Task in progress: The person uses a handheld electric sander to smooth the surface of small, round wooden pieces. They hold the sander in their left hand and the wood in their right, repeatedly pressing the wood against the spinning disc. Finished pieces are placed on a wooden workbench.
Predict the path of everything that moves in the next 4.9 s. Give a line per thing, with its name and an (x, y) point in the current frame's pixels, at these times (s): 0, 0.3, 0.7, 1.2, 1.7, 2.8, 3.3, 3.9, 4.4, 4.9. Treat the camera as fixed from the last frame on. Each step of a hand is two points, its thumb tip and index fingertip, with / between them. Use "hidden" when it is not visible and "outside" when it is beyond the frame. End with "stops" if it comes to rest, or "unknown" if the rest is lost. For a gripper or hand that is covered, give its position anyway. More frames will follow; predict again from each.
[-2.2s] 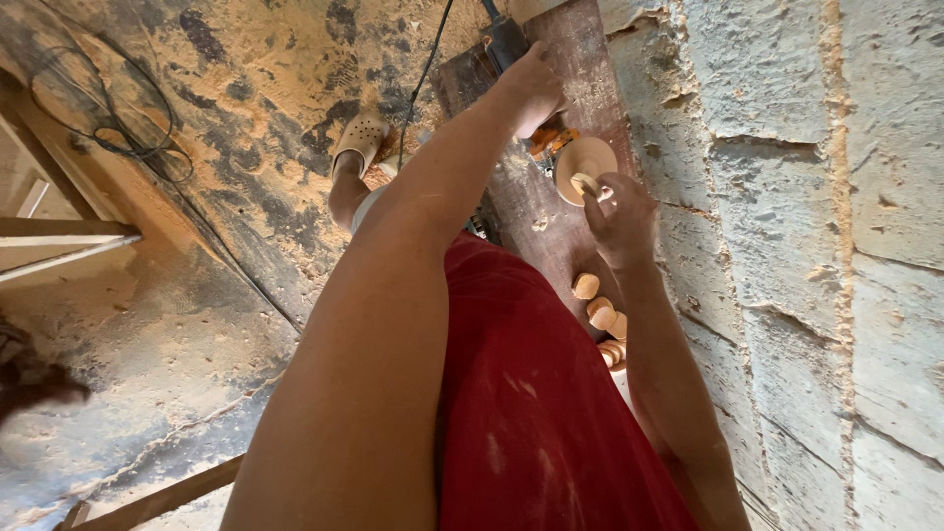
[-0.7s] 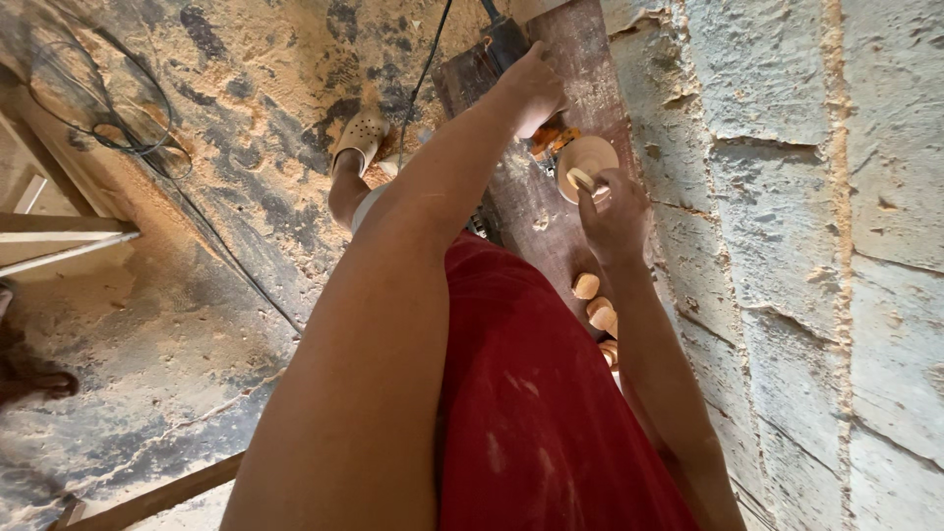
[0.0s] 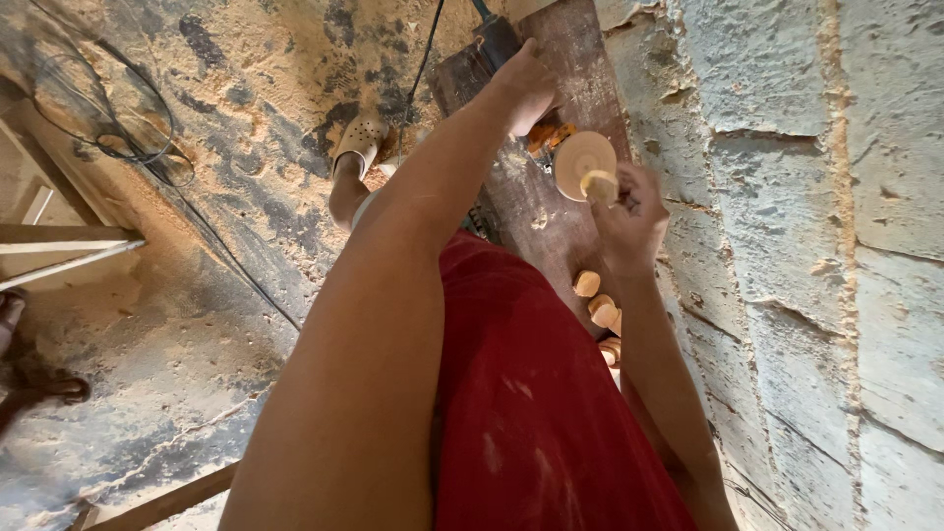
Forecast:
orange and black electric disc sander: (541, 127) (540, 127) (547, 131) (550, 130) (555, 132) (550, 131) (552, 128) (538, 138) (543, 152) (539, 138)
small round wooden piece: (599, 187) (592, 186) (587, 179) (597, 183) (594, 170) (597, 186) (590, 167) (629, 190) (655, 185) (662, 173)
left hand: (521, 122)/(543, 108) (522, 121)/(543, 110) (529, 128)/(550, 113) (534, 122)/(551, 111) (535, 123)/(550, 113) (530, 122)/(544, 110) (534, 123)/(549, 110) (517, 142)/(530, 121) (524, 150)/(539, 134) (519, 142)/(530, 122)
right hand: (591, 186)/(608, 172) (586, 189)/(594, 170) (584, 187)/(589, 165) (599, 190)/(608, 169) (596, 178)/(605, 163) (591, 190)/(596, 171) (588, 175)/(593, 160) (618, 216)/(652, 161) (643, 207)/(680, 168) (671, 185)/(685, 161)

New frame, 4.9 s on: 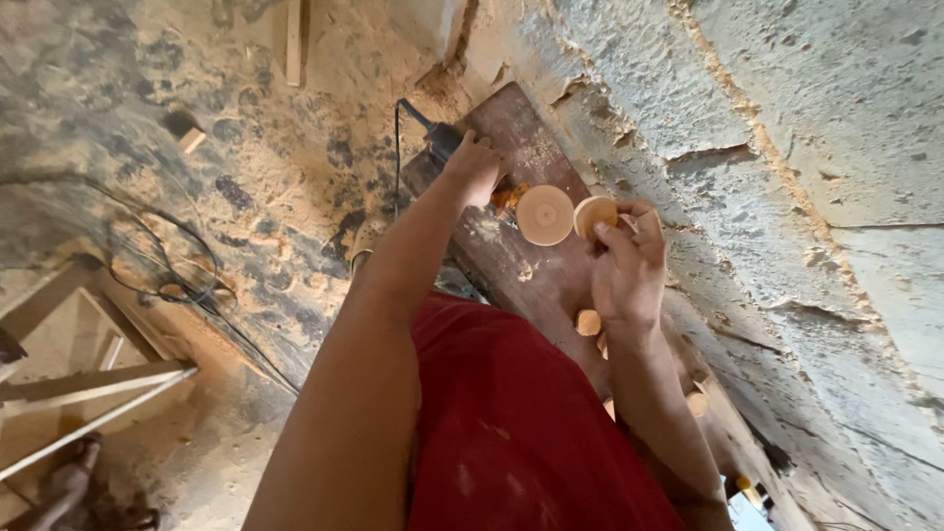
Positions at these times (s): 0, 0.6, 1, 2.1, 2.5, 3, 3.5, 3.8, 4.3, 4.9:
orange and black electric disc sander: (500, 189) (501, 177) (505, 173) stops
small round wooden piece: (596, 218) (557, 217) (548, 217) (552, 217) (549, 216) (539, 212) (535, 204) (560, 212) (547, 217) (532, 213)
left hand: (482, 195)/(491, 175) (478, 185)/(493, 166) (482, 174)/(501, 157) stops
right hand: (606, 229)/(615, 206) (555, 227)/(566, 199) (552, 223)/(557, 203) (555, 224)/(558, 195) (551, 223)/(556, 205) (542, 217)/(539, 201) (539, 207)/(545, 191) (558, 218)/(567, 193) (551, 218)/(550, 204) (537, 217)/(533, 201)

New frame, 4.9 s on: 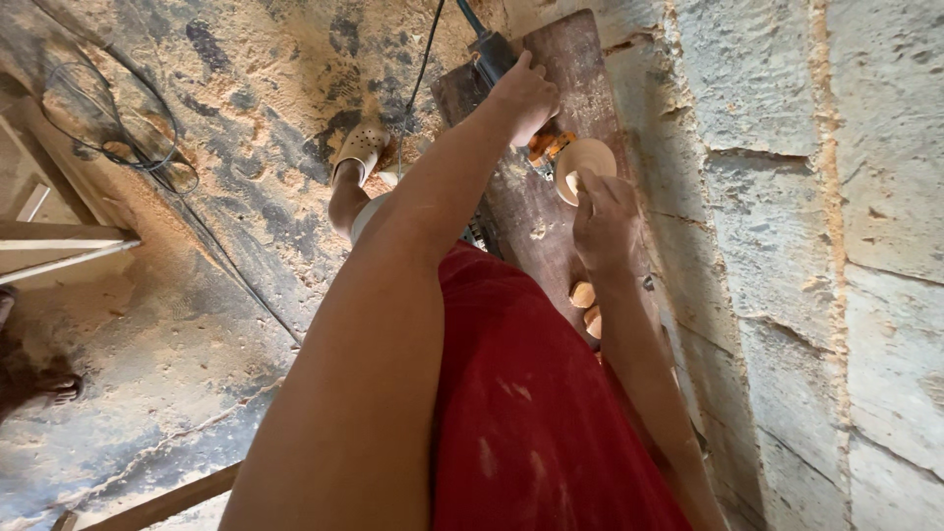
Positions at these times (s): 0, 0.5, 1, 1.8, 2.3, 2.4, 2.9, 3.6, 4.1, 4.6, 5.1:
small round wooden piece: (577, 183) (579, 178) (603, 199) (589, 190) (601, 178) (611, 187) (612, 193) (603, 197) (592, 186) (598, 189) (611, 199)
right hand: (581, 188)/(580, 171) (580, 183)/(594, 167) (609, 204)/(619, 183) (591, 186)/(592, 177) (602, 181)/(613, 161) (612, 189)/(629, 162) (615, 198)/(625, 177) (599, 192)/(610, 186) (594, 187)/(599, 178) (607, 190)/(605, 184) (620, 199)/(613, 183)

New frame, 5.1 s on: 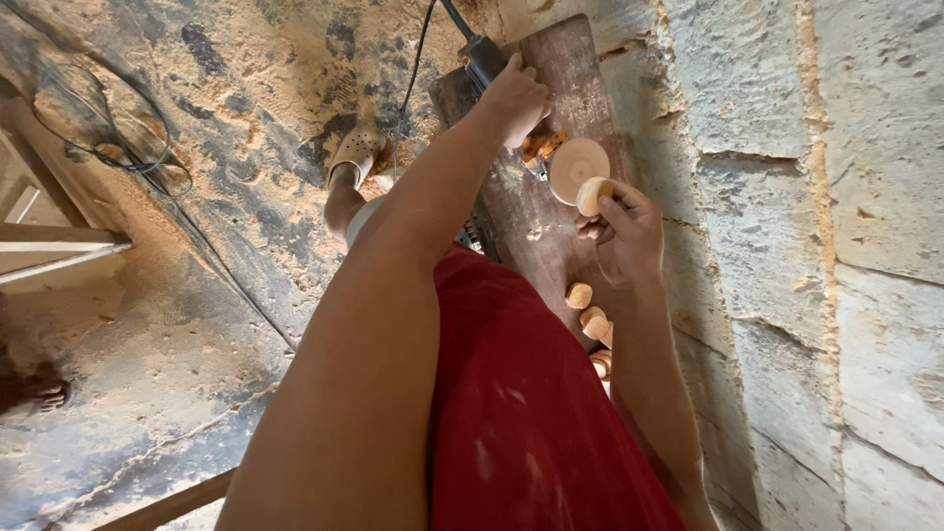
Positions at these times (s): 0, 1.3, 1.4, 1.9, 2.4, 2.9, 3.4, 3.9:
small round wooden piece: (594, 196) (569, 184) (566, 183) (601, 186) (585, 185) (574, 177) (588, 174) (543, 137)
left hand: (514, 138)/(533, 116) (514, 140)/(533, 117) (515, 139)/(532, 117) (516, 128)/(532, 114) (515, 131)/(535, 110) (521, 128)/(533, 113) (532, 132)/(541, 118) unknown
right hand: (603, 197)/(596, 181) (573, 188)/(574, 182) (571, 186)/(573, 180) (608, 184)/(599, 174) (582, 187)/(585, 180) (577, 180)/(580, 169) (589, 186)/(599, 135) (518, 175)/(558, 102)

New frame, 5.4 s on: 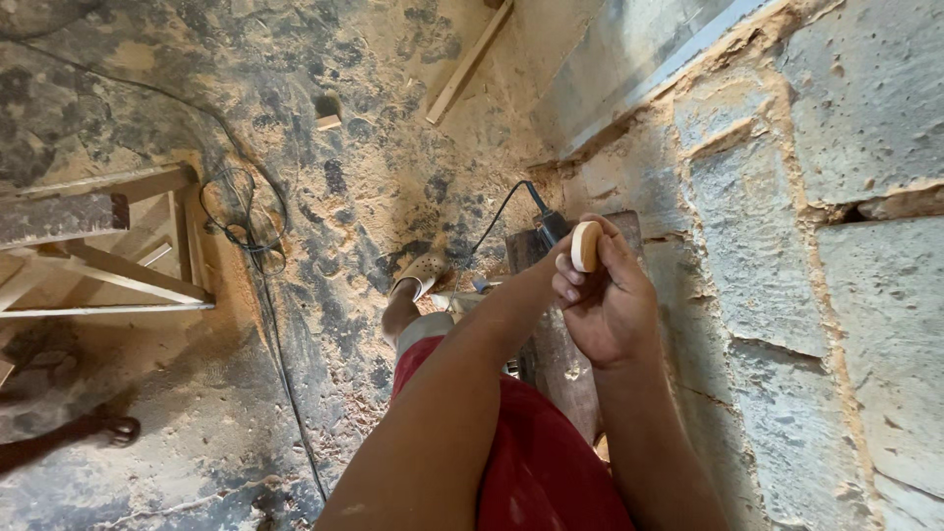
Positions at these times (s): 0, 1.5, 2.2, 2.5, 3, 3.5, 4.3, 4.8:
small round wooden piece: (586, 246) (592, 264) (559, 269) (564, 269) (568, 225) (509, 220) (282, 13) hidden
right hand: (613, 232)/(589, 217) (638, 256)/(555, 247) (563, 300)/(554, 239) (563, 300)/(564, 239) (569, 245)/(565, 205) (512, 218)/(500, 199) (478, 195)/(470, 189) (665, 380)/(654, 366)

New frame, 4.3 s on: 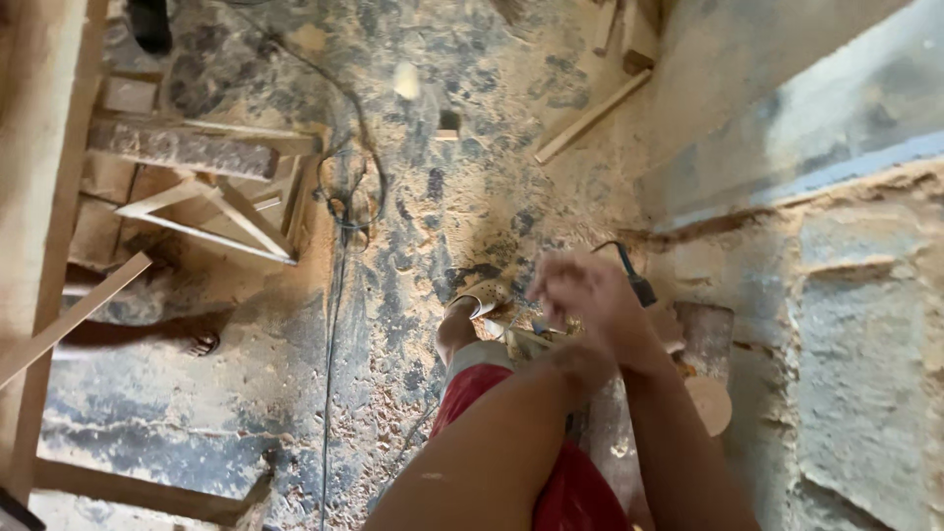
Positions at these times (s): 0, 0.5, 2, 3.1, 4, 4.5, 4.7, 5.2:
orange and black electric disc sander: hidden hidden (630, 326) (646, 329) (646, 339) (637, 334) stops
small round wooden piece: hidden hidden (693, 523) (738, 442) (698, 424) (735, 450) (741, 481) (775, 523)
right hand: (549, 286)/(540, 275) (686, 497)/(675, 477) (669, 497)/(688, 505) (731, 450)/(754, 430) (702, 437)/(708, 411) (740, 457)/(754, 440) (741, 491)/(755, 471) outside/(797, 512)

